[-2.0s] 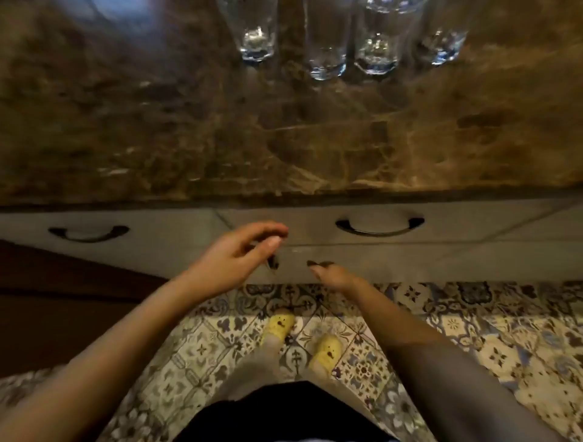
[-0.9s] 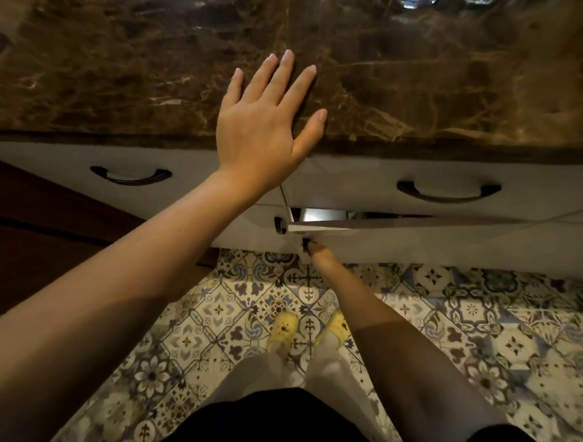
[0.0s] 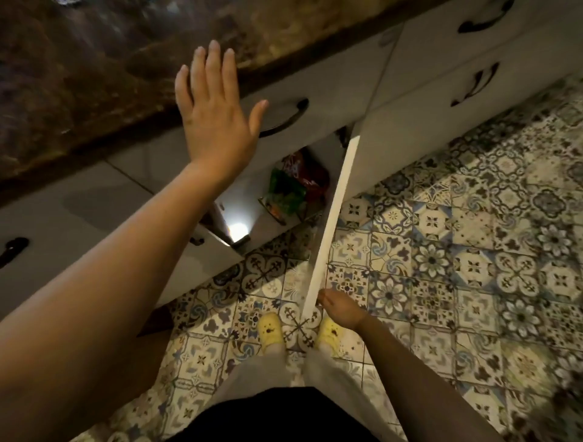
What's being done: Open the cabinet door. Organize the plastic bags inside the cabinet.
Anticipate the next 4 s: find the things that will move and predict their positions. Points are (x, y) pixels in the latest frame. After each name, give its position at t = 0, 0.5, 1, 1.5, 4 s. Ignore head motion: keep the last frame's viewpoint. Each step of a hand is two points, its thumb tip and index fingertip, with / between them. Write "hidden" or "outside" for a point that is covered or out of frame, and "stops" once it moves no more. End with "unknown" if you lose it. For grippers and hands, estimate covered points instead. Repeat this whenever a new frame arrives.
white cabinet door: (330, 223) (398, 233) (412, 211) (423, 213) (361, 206)
red plastic bag: (308, 173) (308, 173) (308, 173) (308, 173) (312, 157)
left hand: (264, 100)/(225, 52) (295, 82)/(237, 41) (298, 90)/(245, 39) (292, 96)/(247, 40) (290, 208)/(272, 200)
right hand: (319, 296)/(312, 304) (431, 271)/(424, 280) (470, 225)/(477, 226) (422, 216)/(445, 183) (301, 204)/(300, 205)

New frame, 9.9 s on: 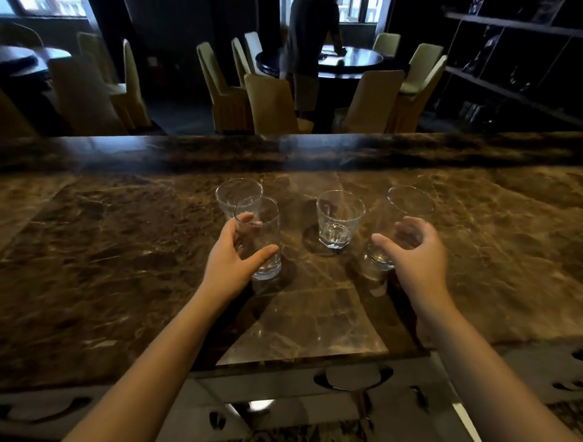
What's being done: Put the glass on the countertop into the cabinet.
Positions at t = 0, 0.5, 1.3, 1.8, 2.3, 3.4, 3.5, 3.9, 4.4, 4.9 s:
tall clear glass: (261, 237) (175, 258) (147, 234) (147, 234) (147, 234) (147, 234) (147, 234) (147, 233) (199, 263) outside
tall clear glass: (397, 229) (243, 242) (193, 224) (193, 224) (193, 224) (193, 224) (193, 225) (192, 224) (262, 260) outside
short faceted glass: (239, 199) (239, 199) (239, 199) (239, 199) (258, 201) (277, 207) stops
short faceted glass: (338, 220) (338, 220) (338, 220) (338, 220) (324, 209) stops
left hand: (275, 248)/(256, 213) (196, 267)/(170, 233) (162, 244)/(113, 217) (267, 225)/(219, 211) (279, 208)/(237, 187) (163, 247)/(103, 214) (151, 237)/(96, 197) (166, 239)/(150, 202) (222, 275)/(211, 225) outside
right hand: (373, 234)/(398, 214) (223, 261)/(242, 226) (178, 249)/(209, 208) (336, 222)/(376, 191) (312, 217)/(340, 192) (182, 238)/(211, 188) (172, 233)/(203, 185) (172, 229)/(192, 195) (235, 270)/(263, 226) outside

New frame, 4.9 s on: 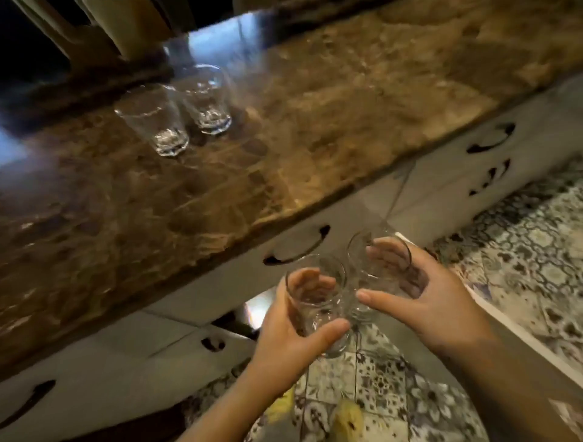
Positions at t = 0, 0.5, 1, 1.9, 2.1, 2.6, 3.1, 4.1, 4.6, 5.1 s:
tall clear glass: (320, 303) (319, 319) (311, 293) (301, 276) (302, 275) (305, 265) (315, 257) stops
tall clear glass: (373, 273) (363, 319) (332, 296) (325, 274) (325, 272) (328, 267) stops
left hand: (350, 331)/(324, 275) (333, 319)/(326, 302) (322, 295)/(316, 295) (310, 276)/(296, 269) (310, 277)/(299, 268) (312, 270)/(302, 258) (321, 264)/(314, 250) unknown
right hand: (350, 304)/(365, 250) (350, 325)/(364, 300) (324, 300)/(335, 286) (320, 276)/(331, 271) (317, 275)/(331, 274) (319, 272)/(328, 273) (322, 273)/(327, 272) (328, 280)/(330, 280) (331, 293)/(334, 288) (338, 349)/(346, 348)

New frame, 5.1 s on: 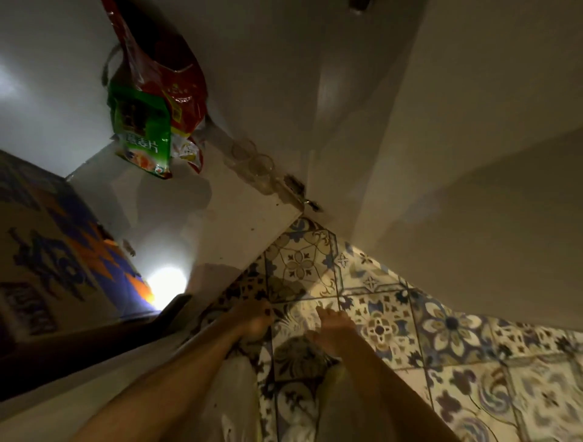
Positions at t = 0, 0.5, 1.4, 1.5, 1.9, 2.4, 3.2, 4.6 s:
left hand: (273, 315)/(270, 320) (326, 439)/(309, 402) unknown
right hand: (306, 311)/(320, 301) outside/(346, 425) unknown

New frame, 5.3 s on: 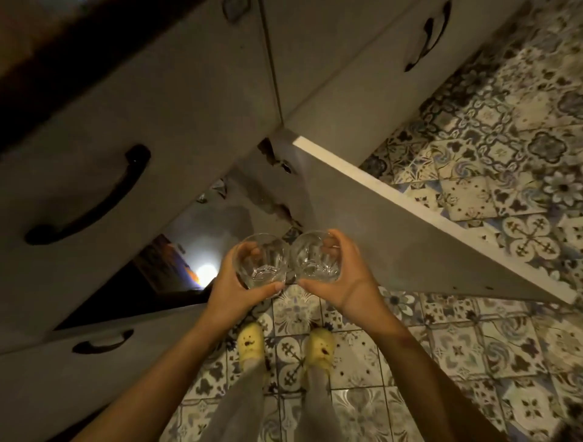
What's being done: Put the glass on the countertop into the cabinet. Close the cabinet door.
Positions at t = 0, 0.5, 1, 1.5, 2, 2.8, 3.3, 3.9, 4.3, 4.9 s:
white cabinet door: (401, 237) (401, 237) (401, 237) (401, 237) (401, 237) (401, 237) (401, 237) (401, 237) (401, 237) (390, 246)
short faceted glass: (262, 262) (250, 250) (243, 237) (243, 219) (243, 212) (244, 207) stops
short faceted glass: (316, 258) (289, 254) (264, 238) (260, 228) (260, 222) (258, 217) stops
left hand: (282, 287)/(258, 246) (263, 264)/(243, 236) (253, 246)/(234, 227) (249, 227)/(236, 208) (248, 221)/(235, 199) (247, 216)/(236, 196) (239, 230)/(234, 217) (267, 282)/(265, 278) (276, 286)/(273, 286) (252, 120)/(252, 98)
right hand: (295, 283)/(319, 229) (278, 269)/(293, 237) (260, 246)/(273, 225) (257, 234)/(268, 215) (254, 229)/(271, 217) (255, 227)/(267, 220) (266, 238)/(276, 230) (288, 287)/(300, 276) (292, 287)/(307, 272) (308, 177)/(315, 155)

